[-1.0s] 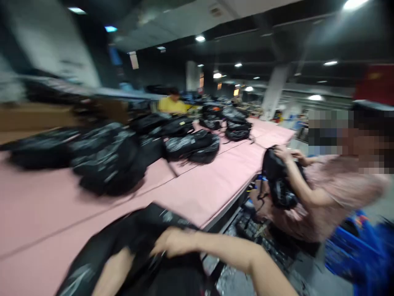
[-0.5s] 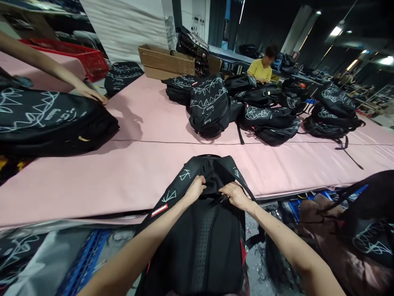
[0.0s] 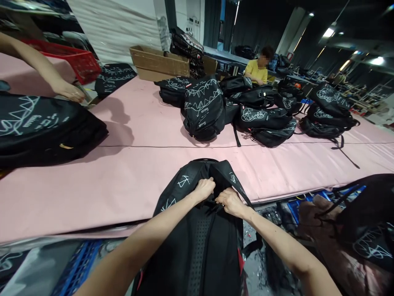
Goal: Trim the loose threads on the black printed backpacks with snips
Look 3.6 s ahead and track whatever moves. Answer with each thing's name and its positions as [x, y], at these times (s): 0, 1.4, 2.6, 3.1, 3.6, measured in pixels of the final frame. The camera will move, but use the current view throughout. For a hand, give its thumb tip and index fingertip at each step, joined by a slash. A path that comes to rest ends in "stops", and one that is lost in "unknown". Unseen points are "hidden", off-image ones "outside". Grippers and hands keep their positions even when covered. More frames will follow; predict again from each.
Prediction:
left hand: [212, 191]/[212, 193] [202, 184]/[204, 185] [203, 200]/[203, 205] stops
right hand: [223, 202]/[216, 204] [214, 187]/[214, 187] [213, 188]/[212, 187] stops

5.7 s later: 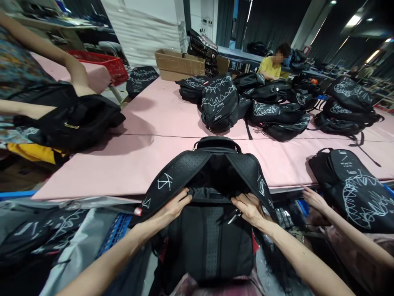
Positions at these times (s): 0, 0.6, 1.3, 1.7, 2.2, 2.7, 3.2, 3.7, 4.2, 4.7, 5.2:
black printed backpack: [208, 215] [212, 210] [212, 201] [217, 196] [229, 184] [232, 185] [233, 185] [234, 186] [235, 185] [235, 185] [232, 186]
small thread snips: [234, 217] [237, 184] [264, 232] [265, 209] [279, 214] [230, 238] [241, 236] [230, 229] [230, 230] [230, 230] [242, 235]
left hand: [182, 201]/[194, 199] [197, 179]/[199, 177] [179, 219]/[180, 210] [178, 218]/[173, 220] [194, 193]/[190, 198] [201, 213]/[198, 217] [225, 234]/[223, 237] [226, 231]/[223, 236] [226, 231]/[223, 235] [225, 230]/[223, 234] [200, 234]/[196, 237]
right hand: [241, 203]/[229, 201] [240, 184]/[232, 179] [257, 227]/[257, 227] [257, 205]/[261, 211] [272, 208]/[269, 210] [231, 233]/[225, 232] [233, 241]/[236, 231] [234, 234]/[233, 231] [234, 233]/[233, 231] [233, 233]/[233, 231] [239, 234]/[239, 232]

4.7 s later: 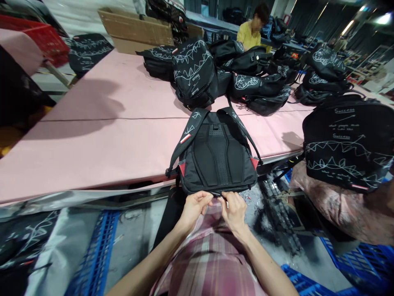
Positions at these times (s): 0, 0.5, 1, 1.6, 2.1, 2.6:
small thread snips: [218, 196] [230, 197] [195, 179] [188, 179] [186, 177] [198, 183]
left hand: [213, 195]/[211, 200] [188, 204]/[184, 208] [180, 175]/[182, 178] stops
right hand: [222, 198]/[222, 196] [227, 197]/[227, 195] [198, 179]/[199, 177] [189, 178]/[192, 178] [191, 178]/[193, 178] [201, 185]/[205, 181]

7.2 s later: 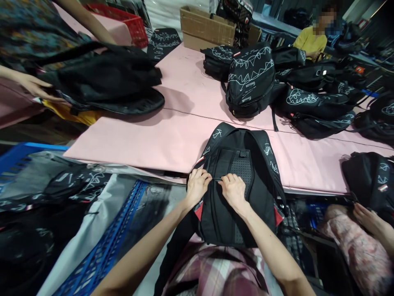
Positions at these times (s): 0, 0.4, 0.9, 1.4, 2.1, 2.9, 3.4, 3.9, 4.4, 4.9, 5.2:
black printed backpack: [237, 187] [238, 188] [238, 187] [237, 187] [239, 190] [245, 200] [246, 197] [251, 197] [252, 196] [254, 192] [255, 190]
small thread snips: [217, 180] [216, 179] [218, 176] [217, 176] [221, 179] [287, 208] [295, 205] [277, 210] [256, 216] [275, 214] [287, 193]
left hand: [210, 178]/[212, 178] [210, 178]/[212, 179] [209, 179]/[210, 171] [208, 175]/[209, 177] [204, 174]/[204, 178] [222, 189]/[220, 186] [247, 202]/[237, 203] [247, 202]/[238, 202] [271, 173]/[272, 173] [275, 171]/[273, 171] [280, 172]/[276, 173]
right hand: [221, 181]/[223, 183] [218, 180]/[221, 182] [221, 179]/[222, 179] [220, 179]/[222, 179] [225, 179]/[225, 180] [282, 203]/[281, 198] [292, 201]/[288, 195] [271, 215]/[270, 215] [259, 218]/[255, 215] [279, 217]/[271, 208] [286, 192]/[284, 187]

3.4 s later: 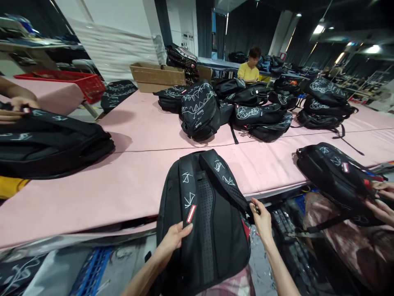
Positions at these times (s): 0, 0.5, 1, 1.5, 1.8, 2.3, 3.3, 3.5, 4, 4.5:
black printed backpack: [203, 220] [204, 218] [207, 217] [210, 211] [212, 209] [213, 209] [212, 210] [212, 212] [214, 213] [216, 212]
small thread snips: [256, 208] [239, 221] [218, 237] [235, 226] [249, 198] [238, 184] [233, 177] [233, 177] [253, 186] [259, 195]
left hand: [197, 226]/[193, 230] [200, 225]/[196, 229] [221, 186]/[223, 185] [233, 181]/[231, 182] [235, 181]/[232, 184] [231, 179]/[236, 183] [230, 172]/[230, 170] [232, 173]/[231, 171] [232, 174]/[232, 174] [223, 166]/[221, 175]
right hand: [251, 206]/[250, 201] [224, 230]/[224, 230] [222, 238]/[216, 236] [241, 228]/[230, 222] [247, 199]/[245, 194] [238, 188]/[240, 185] [237, 179]/[236, 179] [237, 178]/[236, 179] [252, 187]/[252, 186] [255, 196]/[256, 193]

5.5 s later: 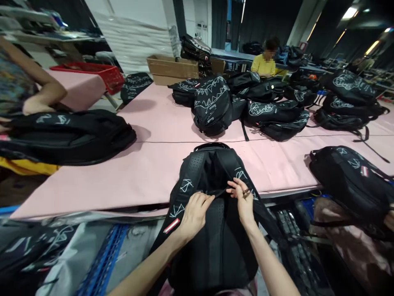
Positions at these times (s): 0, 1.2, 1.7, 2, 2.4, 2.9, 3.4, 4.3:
black printed backpack: [212, 220] [218, 194] [213, 181] [213, 187] [216, 191] [220, 193] [225, 192] [220, 204]
small thread snips: [247, 193] [247, 172] [250, 149] [256, 159] [263, 171] [267, 174] [269, 178] [271, 189]
left hand: [204, 205]/[216, 197] [203, 169]/[205, 160] [212, 135]/[213, 133] [241, 147]/[236, 147] [243, 147]/[233, 149] [242, 149]/[232, 151] [245, 166]/[238, 166] [189, 192]/[184, 179]
right hand: [235, 186]/[232, 180] [240, 175]/[241, 169] [239, 151]/[241, 151] unknown

